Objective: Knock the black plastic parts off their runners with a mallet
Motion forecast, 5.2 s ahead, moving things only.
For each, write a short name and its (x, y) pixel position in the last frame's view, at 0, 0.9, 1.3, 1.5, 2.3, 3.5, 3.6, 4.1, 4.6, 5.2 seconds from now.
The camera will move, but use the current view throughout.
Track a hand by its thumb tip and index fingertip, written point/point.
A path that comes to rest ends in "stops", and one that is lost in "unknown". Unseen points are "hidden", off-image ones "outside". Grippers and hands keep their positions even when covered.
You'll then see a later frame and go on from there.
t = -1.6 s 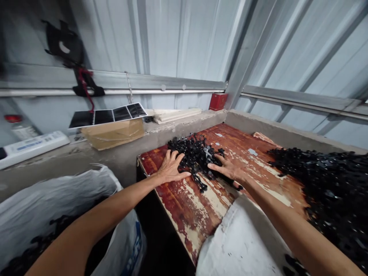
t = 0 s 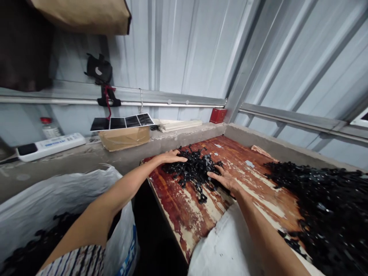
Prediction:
bunch of black plastic parts: (195, 169) (198, 172) (199, 172) (199, 175) (202, 172) (52, 200) (60, 231) hidden hidden hidden
left hand: (186, 158)/(179, 153) (193, 181)/(180, 163) (196, 184)/(183, 167) (195, 187)/(183, 169) (197, 184)/(189, 167) (38, 229)/(25, 206) (36, 236)/(30, 214) outside/(60, 239) (72, 189)/(77, 182) (98, 194)/(100, 193)
right hand: (208, 171)/(212, 166) (210, 171)/(212, 167) (209, 172)/(211, 169) (206, 174)/(209, 169) (211, 173)/(210, 170) (68, 198)/(80, 185) (70, 214)/(81, 199) outside/(56, 265) (169, 169)/(176, 174) (172, 169)/(181, 169)

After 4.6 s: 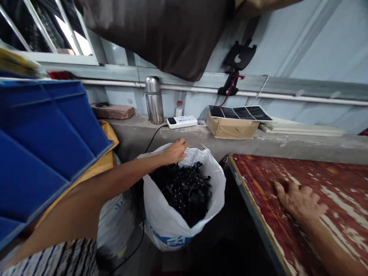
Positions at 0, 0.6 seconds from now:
left hand: (186, 154)/(187, 150) (192, 164)/(192, 164)
right hand: (278, 178)/(277, 187) (279, 180)/(285, 184)

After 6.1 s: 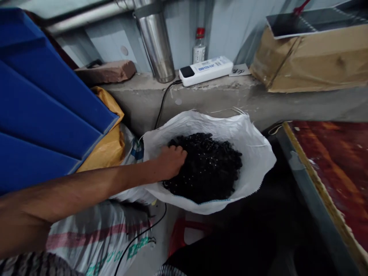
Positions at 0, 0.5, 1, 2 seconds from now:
white woven sack with blue print: (207, 163) (207, 163) (207, 163) (190, 193)
left hand: (179, 165)/(181, 159) (218, 160)/(220, 144) (229, 162)/(229, 150) (154, 154)/(159, 156)

